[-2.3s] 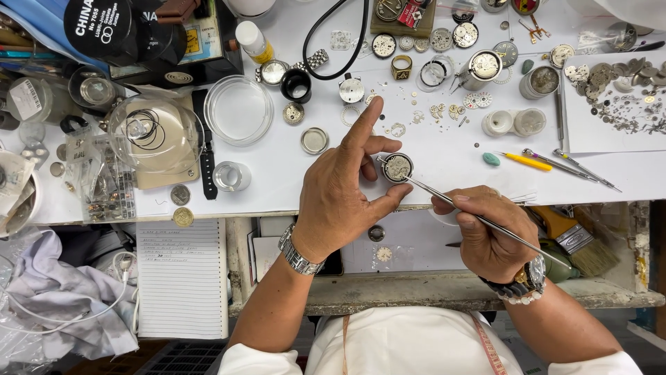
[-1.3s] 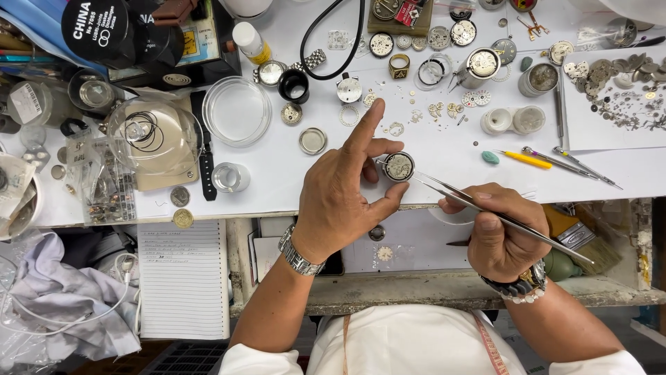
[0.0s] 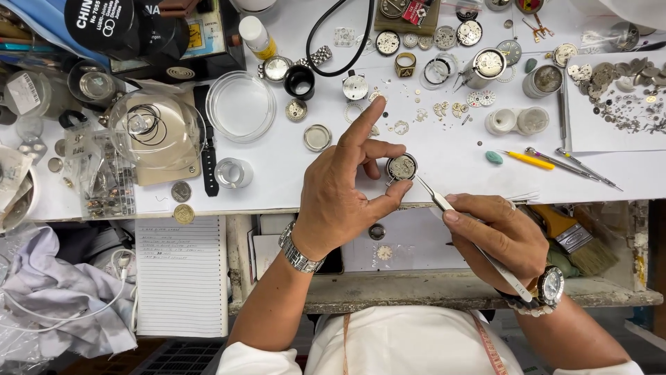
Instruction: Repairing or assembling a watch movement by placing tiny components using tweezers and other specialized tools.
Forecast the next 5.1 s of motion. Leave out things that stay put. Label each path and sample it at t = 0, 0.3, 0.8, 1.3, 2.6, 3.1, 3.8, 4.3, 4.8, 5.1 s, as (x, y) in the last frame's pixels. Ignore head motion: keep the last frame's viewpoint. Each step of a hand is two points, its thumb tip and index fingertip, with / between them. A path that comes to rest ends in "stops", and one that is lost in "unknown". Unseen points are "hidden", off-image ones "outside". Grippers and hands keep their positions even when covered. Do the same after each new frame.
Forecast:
steel tweezers: (475, 240) (474, 237) (470, 236) (460, 235) (462, 233) (461, 233) (456, 230) (457, 232) (481, 225) (484, 223)
left hand: (409, 182)/(379, 108) (408, 182)/(379, 109) (408, 182)/(381, 112) (407, 182)/(382, 112) (407, 179)/(389, 113) (409, 177)/(391, 115) (411, 178)/(393, 117) (415, 185)/(380, 110) (413, 183)/(375, 107) (414, 181)/(380, 107)
right hand: (456, 219)/(452, 217) (461, 216)/(447, 214) (456, 214)/(445, 215) (446, 217)/(439, 216) (446, 212)/(444, 213) (443, 214)/(441, 211) (445, 215)/(440, 212) (448, 213)/(441, 215) (475, 204)/(467, 206) (474, 202)/(467, 203)

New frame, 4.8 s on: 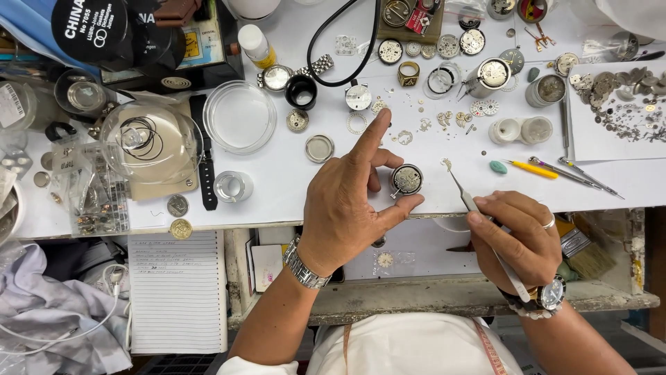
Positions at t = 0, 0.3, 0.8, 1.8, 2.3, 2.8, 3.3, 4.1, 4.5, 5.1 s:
steel tweezers: (488, 236) (491, 234) (508, 241) (518, 241) (501, 237) (495, 236) (494, 236) (494, 236) (494, 236) (503, 239)
right hand: (481, 215)/(474, 218) (480, 212)/(474, 215) (492, 221)/(493, 225) (492, 230)/(500, 216) (469, 221)/(470, 210) (462, 220)/(460, 210) (462, 219)/(459, 211) (461, 219)/(458, 211) (461, 219)/(459, 211) (485, 218)/(489, 217)

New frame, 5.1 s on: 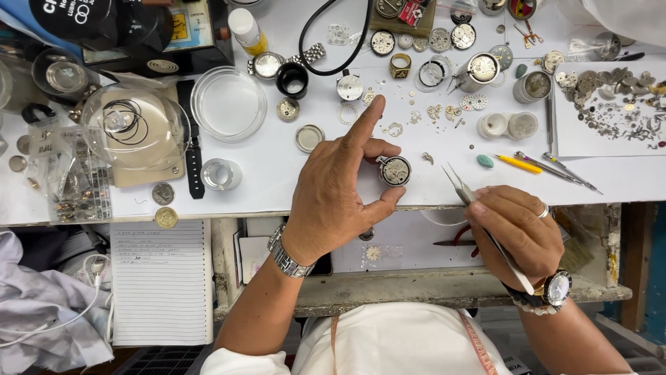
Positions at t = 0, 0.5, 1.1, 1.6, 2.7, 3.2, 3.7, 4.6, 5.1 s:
steel tweezers: (489, 230) (486, 224) (493, 225) (479, 230) (446, 236) stops
tiny metal watch bridge: (428, 157) (433, 157) (438, 156) (433, 149) (407, 168) stops
left hand: (400, 191)/(376, 108) (407, 190)/(384, 108) (409, 182)/(383, 109) (415, 179)/(382, 113) (409, 178)/(381, 119) (411, 177)/(382, 119) (412, 176)/(382, 120) (416, 178)/(387, 122) (416, 178)/(387, 123)
right hand: (472, 209)/(476, 209) (475, 208)/(470, 204) (477, 204)/(477, 206) (470, 214)/(468, 211) (439, 213)/(431, 217) stops

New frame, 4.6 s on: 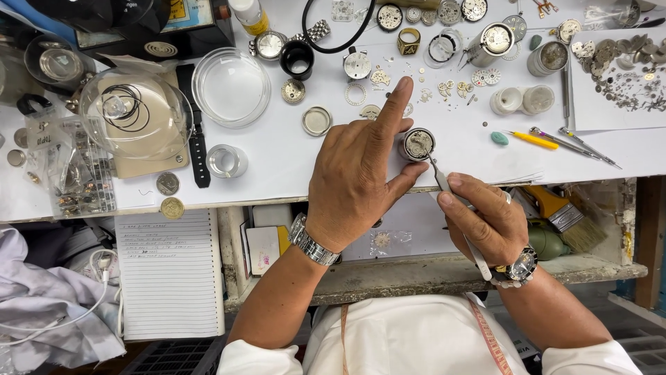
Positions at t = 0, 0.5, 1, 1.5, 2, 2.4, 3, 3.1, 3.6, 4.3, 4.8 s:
left hand: (430, 156)/(402, 94) (430, 156)/(402, 95) (432, 158)/(404, 95) (432, 158)/(406, 96) (431, 158)/(405, 96) (433, 158)/(406, 95) (433, 157)/(406, 93) (434, 158)/(407, 92) (433, 157)/(407, 94) (424, 152)/(406, 92) (415, 155)/(403, 87)

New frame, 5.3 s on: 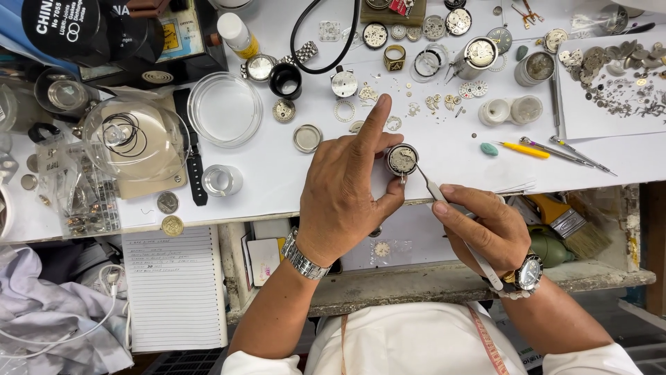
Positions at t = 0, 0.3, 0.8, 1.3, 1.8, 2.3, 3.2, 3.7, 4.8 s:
steel tweezers: (459, 227) (459, 227) (463, 228) (480, 212) (483, 216) (503, 215) (492, 215) stops
left hand: (392, 176)/(381, 110) (390, 176)/(381, 109) (389, 177)/(382, 109) (416, 175)/(380, 111) (415, 174)/(385, 111) (399, 175)/(379, 107) (405, 179)/(379, 97) stops
right hand: (452, 206)/(441, 209) (454, 207)/(442, 208) (451, 208)/(445, 209) (459, 196)/(465, 191) (453, 196)/(460, 193) (475, 200)/(477, 187) (459, 196)/(461, 191) stops

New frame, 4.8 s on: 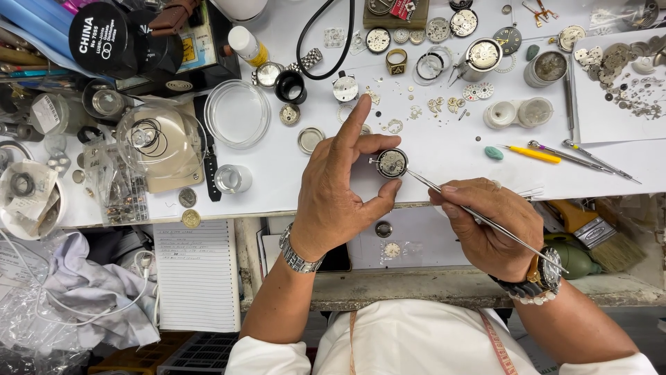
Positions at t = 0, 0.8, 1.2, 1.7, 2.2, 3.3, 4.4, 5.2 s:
steel tweezers: (486, 221) (473, 223) (482, 223) (492, 225) (478, 227) (475, 225) (465, 234) (458, 233)
right hand: (447, 202)/(448, 192) (441, 201)/(442, 196) (449, 205)/(450, 196) (459, 205)/(459, 200) (442, 203)/(447, 198) (453, 208)/(457, 197) (452, 213)/(435, 214) (449, 209)/(435, 214)

